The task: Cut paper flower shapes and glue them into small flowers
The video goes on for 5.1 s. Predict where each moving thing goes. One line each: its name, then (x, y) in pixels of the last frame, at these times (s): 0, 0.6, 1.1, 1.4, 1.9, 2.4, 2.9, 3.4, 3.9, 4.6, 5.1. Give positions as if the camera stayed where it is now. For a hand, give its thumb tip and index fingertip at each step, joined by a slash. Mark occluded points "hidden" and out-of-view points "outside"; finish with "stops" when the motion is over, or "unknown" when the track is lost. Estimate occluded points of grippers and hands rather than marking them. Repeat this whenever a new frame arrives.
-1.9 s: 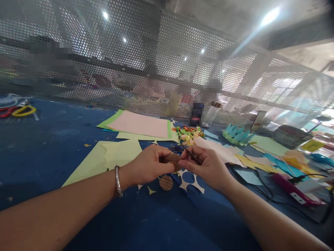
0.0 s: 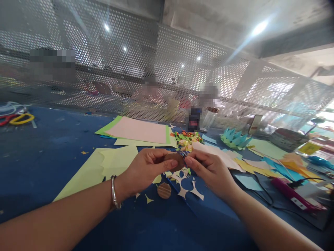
large brown cardboard circle: (175, 161) (173, 166) (172, 165) (169, 172) (164, 203) (150, 204) (134, 205) stops
dark red-handled scissors: hidden (196, 165) (195, 163) (190, 162) (184, 160) (187, 176) (186, 178) (186, 186) stops
pink paper circle: hidden hidden hidden hidden hidden (164, 203) (168, 188) (164, 160) (173, 169) (174, 167) (174, 166)
left hand: (180, 164)/(181, 165) (179, 169)/(181, 173) (178, 169)/(176, 175) (176, 174)/(177, 164) (169, 216)/(171, 199) (151, 200)/(151, 193) (168, 184)/(164, 185) (172, 164)/(170, 162) (177, 165)/(179, 171) (181, 170)/(183, 174) (178, 173)/(176, 174)
right hand: (185, 158)/(188, 169) (181, 164)/(188, 176) (182, 162)/(188, 174) (188, 150)/(191, 160) (181, 162)/(190, 170) (179, 178)/(192, 181) (180, 178)/(192, 181) (180, 175)/(188, 174) (179, 172)/(178, 175) (178, 169)/(182, 173) (178, 167)/(182, 174)

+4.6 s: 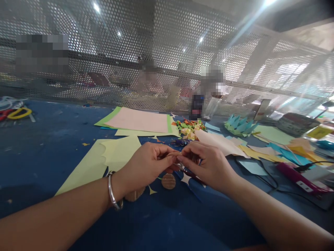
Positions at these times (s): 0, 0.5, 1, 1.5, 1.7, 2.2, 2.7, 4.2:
left hand: (183, 157)/(184, 161) (179, 160)/(177, 161) (179, 159)/(175, 164) (176, 164)/(169, 170) (179, 155)/(169, 162) (177, 157)/(171, 162) (178, 155)/(176, 153) (181, 156)/(181, 159)
right hand: (180, 156)/(184, 161) (180, 155)/(184, 161) (179, 156)/(187, 163) (182, 164)/(183, 167) (186, 161)/(187, 164) (185, 159)/(187, 164) (185, 159)/(188, 163) (184, 161)/(175, 161)

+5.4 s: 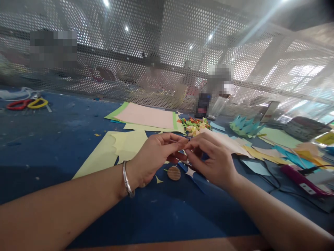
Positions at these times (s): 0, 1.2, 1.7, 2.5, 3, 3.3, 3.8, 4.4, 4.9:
pink paper circle: (183, 146) (188, 143) (186, 145) (185, 144) (185, 145) (186, 146) (190, 147) (177, 182) (177, 183)
yellow paper circle: (166, 162) (166, 162) (166, 162) (166, 162) (166, 162) (166, 162) (166, 162) (164, 158) (167, 146)
left hand: (191, 142)/(189, 145) (194, 147)/(189, 148) (192, 151)/(188, 151) (187, 148)/(190, 150) (191, 151)/(188, 158) (192, 151)/(187, 161) (187, 147)/(181, 160) (168, 161)/(166, 156) (170, 146)/(167, 145)
right hand: (189, 151)/(187, 152) (191, 146)/(191, 146) (189, 147)/(189, 148) (189, 147)/(188, 149) (189, 144)/(190, 148) (189, 144)/(191, 150) (192, 143)/(194, 149) (184, 179)/(183, 181) (183, 181)/(182, 179)

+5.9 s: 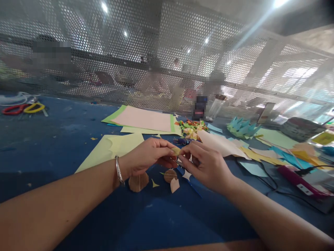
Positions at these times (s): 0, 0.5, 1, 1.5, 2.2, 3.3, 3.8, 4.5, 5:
yellow paper circle: (176, 151) (178, 151) (178, 150) (179, 151) (176, 154) (180, 155) (180, 155) (179, 157) (173, 146)
left hand: (179, 152)/(181, 155) (183, 155)/(186, 155) (182, 156)/(184, 159) (186, 156)/(187, 160) (177, 157)/(176, 162) (177, 160)/(175, 161) (177, 161)/(176, 162) (181, 160)/(182, 153) (175, 143)/(170, 145)
right hand: (183, 157)/(182, 159) (184, 154)/(184, 157) (184, 153)/(185, 157) (185, 154)/(184, 154) (182, 156)/(184, 159) (184, 160)/(185, 163) (186, 161)/(188, 164) (186, 166)/(188, 167) (182, 157)/(176, 154)

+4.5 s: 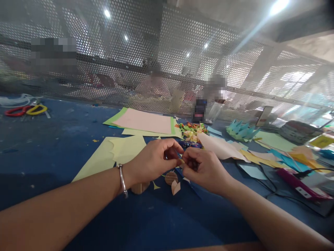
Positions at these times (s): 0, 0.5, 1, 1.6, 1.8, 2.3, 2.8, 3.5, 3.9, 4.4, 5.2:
yellow paper circle: (181, 159) (174, 148) (178, 154) (181, 160) (176, 154) (175, 150) (181, 151) (181, 151) (180, 152) stops
left hand: (182, 162)/(183, 156) (177, 145)/(172, 147) (184, 151)/(180, 151) (184, 155)/(182, 158) (180, 149)/(179, 153) (180, 148)/(177, 150) (190, 156)/(185, 155) (188, 153)/(186, 156) (184, 150)/(184, 158) (182, 150)/(183, 157) (185, 161)/(183, 163)
right hand: (187, 168)/(189, 169) (183, 159)/(178, 156) (186, 153)/(185, 149) (189, 152)/(188, 155) (192, 149)/(193, 154) (183, 157)/(178, 156) (186, 154)/(186, 157) (186, 153)/(185, 156) (186, 153)/(185, 156) (185, 154)/(184, 155) (183, 155)/(184, 158)

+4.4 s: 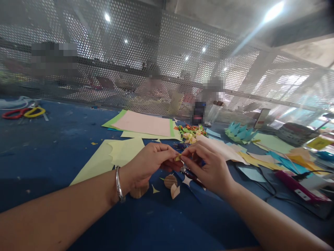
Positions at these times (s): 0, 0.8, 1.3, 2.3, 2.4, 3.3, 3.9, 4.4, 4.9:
pink paper circle: (175, 191) (175, 191) (175, 191) (175, 190) (175, 188) (176, 159) (176, 158) (178, 152) (178, 151)
yellow paper circle: (178, 158) (178, 158) (180, 161) (186, 158) (186, 157) (182, 156) stops
left hand: (181, 153)/(182, 160) (184, 165)/(182, 167) (181, 163)/(179, 169) (178, 199)/(178, 200) (177, 191)/(181, 194) (178, 161)/(179, 158) (184, 155)/(174, 152) (182, 152)/(174, 150) (186, 154)/(174, 147)

